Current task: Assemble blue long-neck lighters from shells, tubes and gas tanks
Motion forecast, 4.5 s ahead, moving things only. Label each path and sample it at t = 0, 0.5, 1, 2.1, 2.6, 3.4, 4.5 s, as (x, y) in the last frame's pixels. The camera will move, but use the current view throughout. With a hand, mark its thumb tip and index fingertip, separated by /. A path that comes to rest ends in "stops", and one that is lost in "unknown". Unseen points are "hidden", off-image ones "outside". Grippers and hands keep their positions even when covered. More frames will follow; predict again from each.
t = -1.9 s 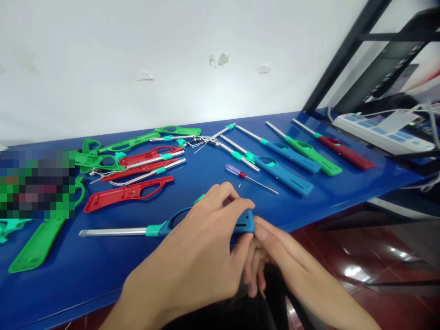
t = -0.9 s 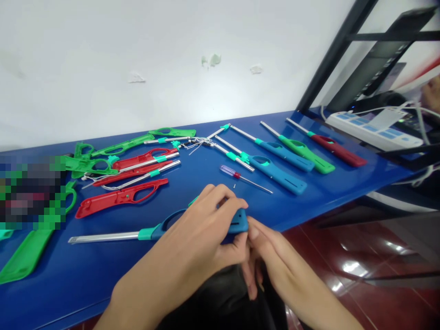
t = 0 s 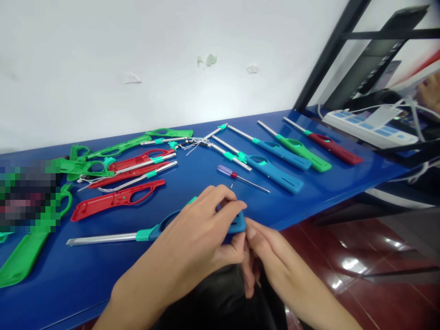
blue lighter body with metal tube and gas tank: (170, 221) (176, 222) (170, 227) (173, 224) (178, 230) (176, 231) (184, 231)
blue lighter shell half: (234, 223) (217, 227) (212, 237) (213, 231) (203, 230) (194, 229) (200, 227)
left hand: (236, 229)/(248, 216) (231, 241)/(254, 210) (227, 251)/(251, 228) (232, 244)/(252, 221) (170, 235)/(174, 213) (166, 233)/(174, 223) (169, 238)/(172, 232)
right hand: (245, 223)/(241, 261) (250, 257)/(238, 245) (255, 255)/(243, 233) (241, 225)/(245, 255) (227, 233)/(234, 223) (204, 237)/(190, 227) (217, 230)/(202, 223)

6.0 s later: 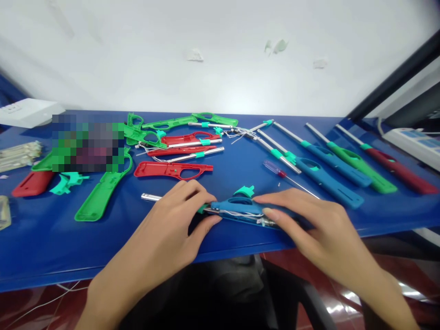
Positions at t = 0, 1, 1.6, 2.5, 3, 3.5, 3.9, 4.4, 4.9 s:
blue lighter body with metal tube and gas tank: (234, 214) (237, 207) (238, 200) (233, 199) (231, 200) (235, 214) (233, 214) (234, 215) (230, 216)
blue lighter shell half: (253, 207) (257, 199) (262, 213) (258, 211) (257, 210) (260, 215) (260, 214) (277, 186) (260, 166)
left hand: (219, 215)/(219, 209) (218, 212)/(222, 185) (217, 205)/(221, 191) (219, 206)/(220, 192) (217, 204)/(214, 194) (220, 211)/(213, 208) (215, 214)/(218, 205) (212, 215)/(215, 206) (207, 217)/(209, 211)
right hand: (268, 211)/(256, 205) (268, 197)/(255, 196) (276, 189)/(252, 198) (264, 219)/(258, 197) (264, 214)/(256, 199) (262, 214)/(257, 208) (267, 222)/(258, 202) (289, 195)/(278, 183) (265, 174)/(264, 159)

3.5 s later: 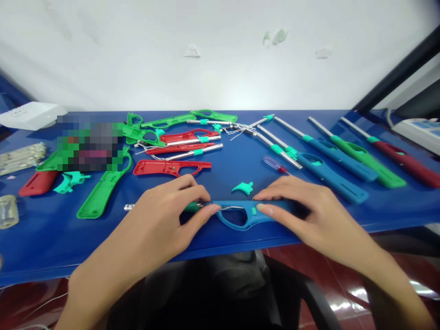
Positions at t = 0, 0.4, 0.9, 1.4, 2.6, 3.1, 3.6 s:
blue lighter shell half: (258, 212) (258, 211) (274, 182) (258, 162) (250, 166) stops
left hand: (217, 208)/(211, 205) (212, 211)/(216, 202) (210, 212)/(213, 203) (205, 214)/(207, 208) (228, 222)/(234, 201) (249, 219)/(251, 210) (249, 219)/(251, 210)
right hand: (260, 211)/(255, 204) (265, 218)/(256, 198) (287, 190)/(276, 179) (264, 170)/(262, 155) (284, 215)/(265, 207) (290, 219)/(268, 210) (291, 222)/(268, 210)

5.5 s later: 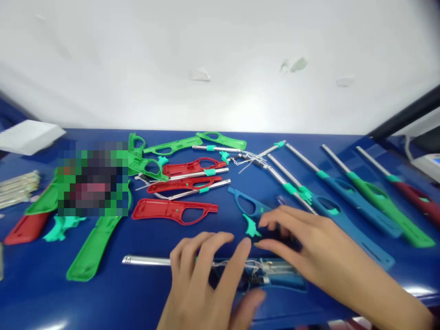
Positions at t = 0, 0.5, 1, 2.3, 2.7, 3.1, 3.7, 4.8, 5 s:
blue lighter body with metal tube and gas tank: hidden (260, 299) (252, 284) (247, 266) stops
teal plastic trigger: (252, 227) (271, 279) (241, 291) (241, 271) (249, 281) (247, 277) (246, 272) (251, 273) (251, 273)
right hand: (261, 236)/(260, 225) (285, 285)/(272, 268) (274, 299)/(273, 289) (264, 283)/(265, 272) stops

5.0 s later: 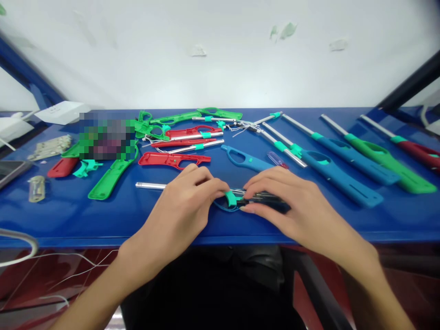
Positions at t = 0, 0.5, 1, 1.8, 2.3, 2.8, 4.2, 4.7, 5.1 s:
blue lighter body with metal tube and gas tank: (228, 199) (229, 199) (229, 199) (227, 199) (230, 199) (230, 200) (234, 202) (235, 201) (239, 202)
teal plastic trigger: (231, 199) (232, 199) (233, 199) (232, 202) (238, 203) (238, 201) (247, 204) stops
left hand: (217, 187)/(229, 191) (221, 194)/(232, 194) (225, 191)/(230, 194) (217, 198)/(226, 196) (219, 197)/(227, 194) (225, 204)/(228, 197) (242, 220)/(234, 196) (242, 213)/(237, 192) (233, 201)/(235, 196)
right hand: (244, 208)/(246, 203) (245, 207)/(247, 202) (244, 206)/(246, 201) (233, 204)/(233, 200) (240, 197)/(242, 199) (243, 195)/(239, 195) (247, 186)/(254, 194) unknown

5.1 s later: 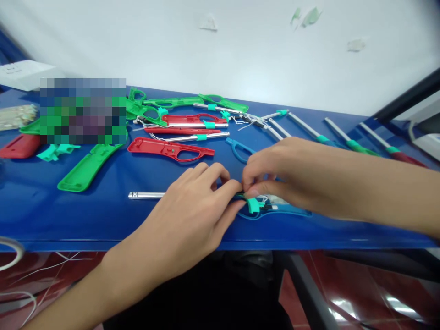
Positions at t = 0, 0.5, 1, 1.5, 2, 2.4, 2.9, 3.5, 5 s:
left hand: (240, 202)/(241, 196) (239, 195)/(252, 203) (239, 185)/(248, 200) (237, 181)/(252, 198) (228, 185)/(247, 200) (235, 184)/(246, 199) (234, 186)/(242, 199) (238, 186)/(247, 198) (238, 185)/(247, 199)

